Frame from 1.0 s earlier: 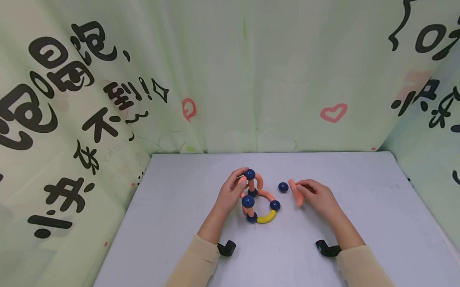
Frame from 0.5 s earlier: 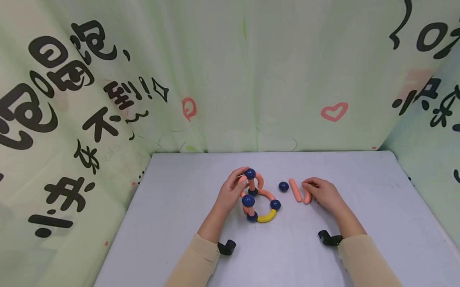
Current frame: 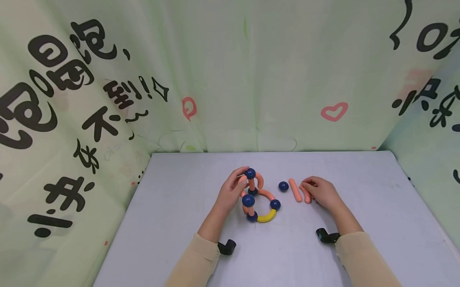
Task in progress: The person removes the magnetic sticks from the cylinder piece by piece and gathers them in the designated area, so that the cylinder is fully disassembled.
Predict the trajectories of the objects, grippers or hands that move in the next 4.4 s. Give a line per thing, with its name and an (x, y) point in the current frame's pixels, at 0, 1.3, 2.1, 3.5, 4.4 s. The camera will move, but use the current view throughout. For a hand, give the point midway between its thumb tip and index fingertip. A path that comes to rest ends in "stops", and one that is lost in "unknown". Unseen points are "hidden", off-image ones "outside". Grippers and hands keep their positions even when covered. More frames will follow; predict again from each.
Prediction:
blue magnetic ball: (248, 200) (248, 200) (252, 200) (269, 205) (270, 203)
straight pink magnetic stick: (250, 211) (250, 211) (252, 211) (267, 216) (268, 215)
curved pink magnetic stick: (242, 184) (243, 184) (244, 189) (253, 199) (254, 198)
left hand: (254, 172) (255, 172) (255, 170) (252, 182) (255, 180)
right hand: (307, 182) (256, 201) (255, 201) (272, 203) (273, 202)

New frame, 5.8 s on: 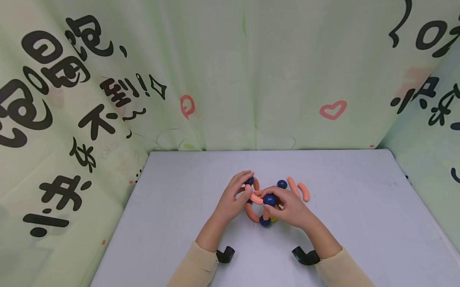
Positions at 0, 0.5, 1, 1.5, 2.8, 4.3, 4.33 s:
blue magnetic ball: (270, 200) (270, 199) (271, 199) (273, 199) (274, 196) (297, 175) (297, 175)
curved pink magnetic stick: (255, 198) (256, 197) (255, 198) (249, 192) (248, 192) hidden hidden
right hand: (267, 200) (268, 199) (270, 200) (270, 201) (268, 196) (296, 174) (296, 173)

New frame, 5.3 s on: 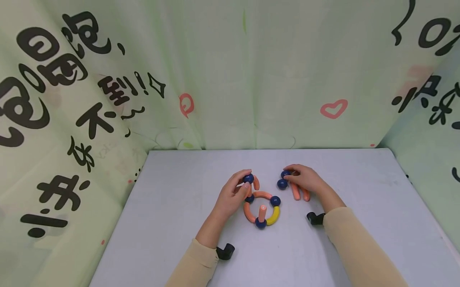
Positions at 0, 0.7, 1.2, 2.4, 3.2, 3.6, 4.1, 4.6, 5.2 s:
straight pink magnetic stick: (262, 213) (262, 213) (262, 213) (263, 213) (264, 214) (267, 207) (294, 186) (312, 183) (310, 188)
right hand: (289, 173) (294, 166) (284, 178) (265, 219) (264, 218) (268, 212) (295, 192) (315, 183) (315, 188)

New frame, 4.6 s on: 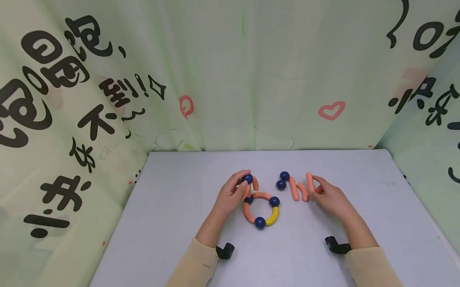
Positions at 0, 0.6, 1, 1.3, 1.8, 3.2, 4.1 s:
curved pink magnetic stick: (248, 191) (248, 191) (248, 191) (248, 191) (248, 191) (249, 207) (252, 208)
left hand: (255, 177) (255, 176) (255, 176) (255, 176) (255, 176) (255, 186) (256, 187)
right hand: (314, 183) (314, 189) (298, 193) (277, 207) (277, 198) (269, 191) (258, 197)

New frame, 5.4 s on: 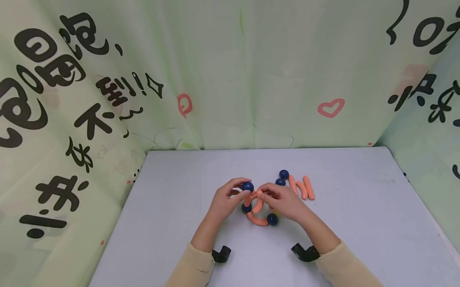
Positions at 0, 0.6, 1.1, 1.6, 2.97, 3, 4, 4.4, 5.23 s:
curved pink magnetic stick: (259, 204) (290, 191) (309, 190) (318, 190) stops
right hand: (262, 193) (294, 181) (313, 177) (319, 178) (320, 179) (320, 178) (277, 180) (262, 183) (252, 184)

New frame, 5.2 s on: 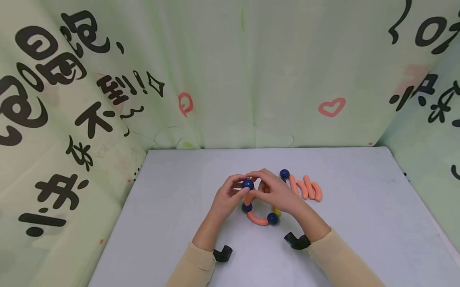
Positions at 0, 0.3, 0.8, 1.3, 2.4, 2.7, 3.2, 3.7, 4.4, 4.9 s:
curved pink magnetic stick: hidden hidden hidden hidden hidden hidden hidden (246, 195) (247, 194) (240, 187)
left hand: (253, 182) (248, 182) (251, 199) (254, 206) (260, 214) (262, 215) (256, 197) (259, 195) (257, 196) (247, 187)
right hand: (253, 183) (252, 185) (254, 186) (256, 188) (258, 195) stops

